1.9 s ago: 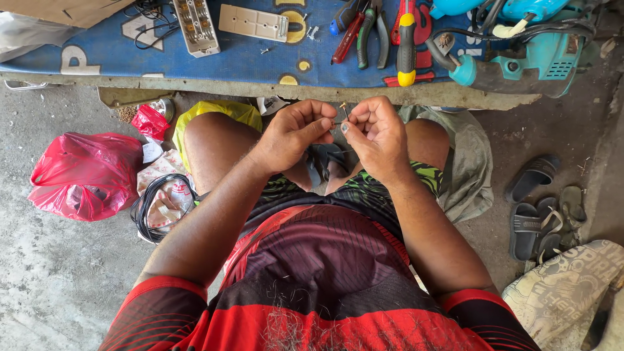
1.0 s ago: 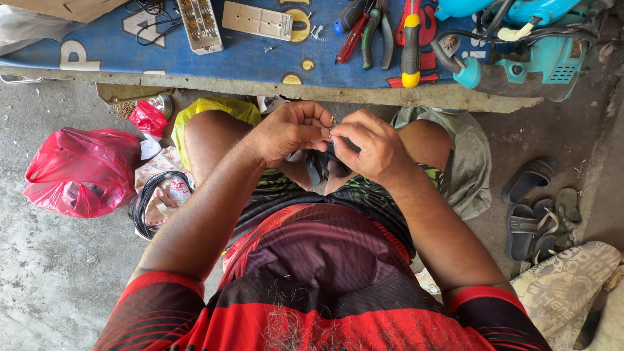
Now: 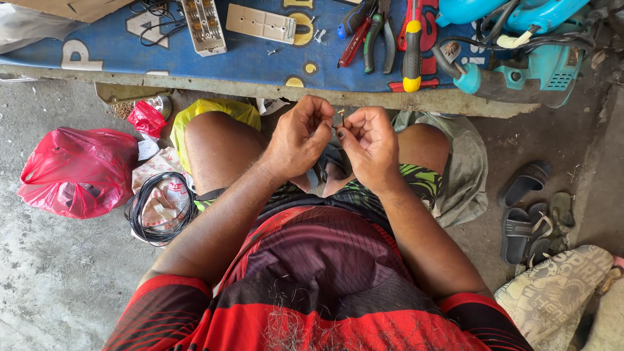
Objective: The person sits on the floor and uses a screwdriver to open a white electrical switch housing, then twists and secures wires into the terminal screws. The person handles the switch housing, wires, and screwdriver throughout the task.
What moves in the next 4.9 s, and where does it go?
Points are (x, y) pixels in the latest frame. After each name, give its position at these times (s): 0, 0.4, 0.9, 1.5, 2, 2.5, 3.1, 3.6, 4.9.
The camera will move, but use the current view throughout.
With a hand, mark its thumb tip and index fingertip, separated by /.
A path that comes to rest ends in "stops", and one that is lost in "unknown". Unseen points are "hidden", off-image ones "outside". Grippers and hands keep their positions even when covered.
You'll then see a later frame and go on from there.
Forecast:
white electrical switch housing: (204, 23) (204, 23) (204, 23) (204, 23) (204, 23) (204, 23) (204, 23) (204, 23) (194, 2)
black wire with stripped copper ends: (339, 122) (339, 125) (346, 120) (338, 125) (341, 123) (328, 133) (335, 125) (323, 128) (200, 43)
left hand: (327, 125)/(328, 115) (327, 133)/(328, 122) (332, 130)/(336, 118) (337, 130)/(335, 124) (324, 121)/(324, 113) (325, 125)/(332, 126) (323, 125)/(330, 123) (319, 124)/(323, 128) (201, 48)/(198, 48)
right hand: (339, 132)/(350, 118) (343, 134)/(353, 117) (348, 128)/(360, 117) (340, 134)/(354, 121) (341, 133)/(346, 126) (328, 141)/(332, 136) (333, 136)/(340, 132) (322, 137)/(326, 133) outside

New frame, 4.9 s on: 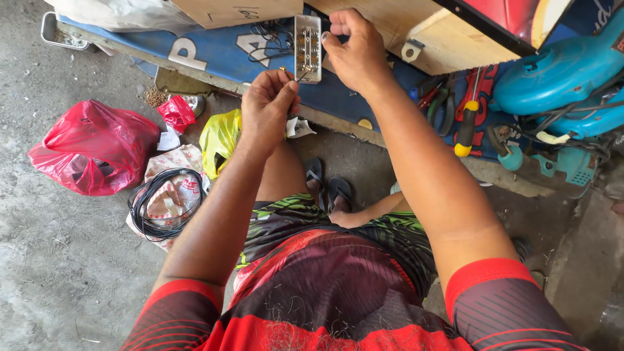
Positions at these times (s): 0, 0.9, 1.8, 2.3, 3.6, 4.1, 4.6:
white electrical switch housing: (308, 49) (310, 80) (345, 103) stops
yellow and grey screwdriver: (468, 121) (468, 121) (468, 129) (468, 128) (404, 118) stops
black wire with stripped copper ends: (295, 79) (291, 92) (309, 97) (319, 99) (323, 104) stops
left hand: (295, 83)/(291, 82) (291, 103)/(282, 90) (308, 100)/(306, 84) (317, 106)/(312, 91) (313, 107)/(311, 97) stops
right hand: (324, 33)/(331, 17) (320, 97)/(317, 76) (452, 153)/(469, 132) (469, 144)/(477, 131) (424, 125)/(429, 122) stops

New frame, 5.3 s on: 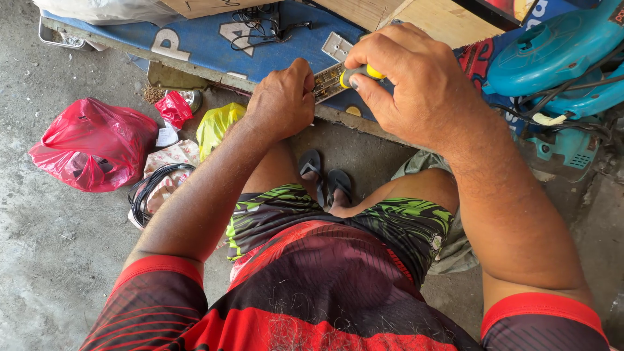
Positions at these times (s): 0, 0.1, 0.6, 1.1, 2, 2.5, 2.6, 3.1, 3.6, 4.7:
yellow and grey screwdriver: (356, 75) (357, 73) (359, 59) (358, 57) (353, 56) (348, 50) (346, 51) (360, 54) stops
black wire with stripped copper ends: (317, 89) (316, 89) (316, 90) (315, 89) (312, 87) (311, 87) (308, 92) (306, 98) (302, 89) (312, 86)
left hand: (305, 97)/(304, 85) (304, 96)/(304, 85) (305, 99)/(306, 86) (304, 98)/(303, 82) (303, 93)/(302, 79) (307, 95)/(302, 79) (311, 103)/(303, 81) (296, 103)/(296, 84) (305, 94)/(304, 87) (307, 80)/(304, 77)
right hand: (354, 79)/(363, 68) (359, 76)/(364, 63) (343, 66)/(366, 29) (343, 65)/(364, 22) (330, 61)/(352, 17) (341, 62)/(336, 5) (333, 63)/(335, 17) (340, 64)/(363, 24) (348, 69)/(358, 31) (346, 68)/(357, 31)

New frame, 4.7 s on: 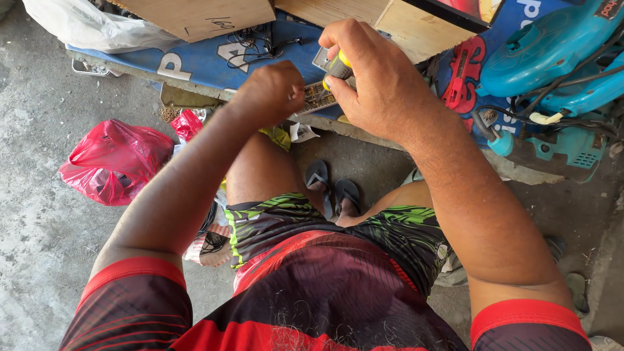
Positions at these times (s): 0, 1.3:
left hand: (300, 93)/(298, 90) (295, 107)/(295, 102)

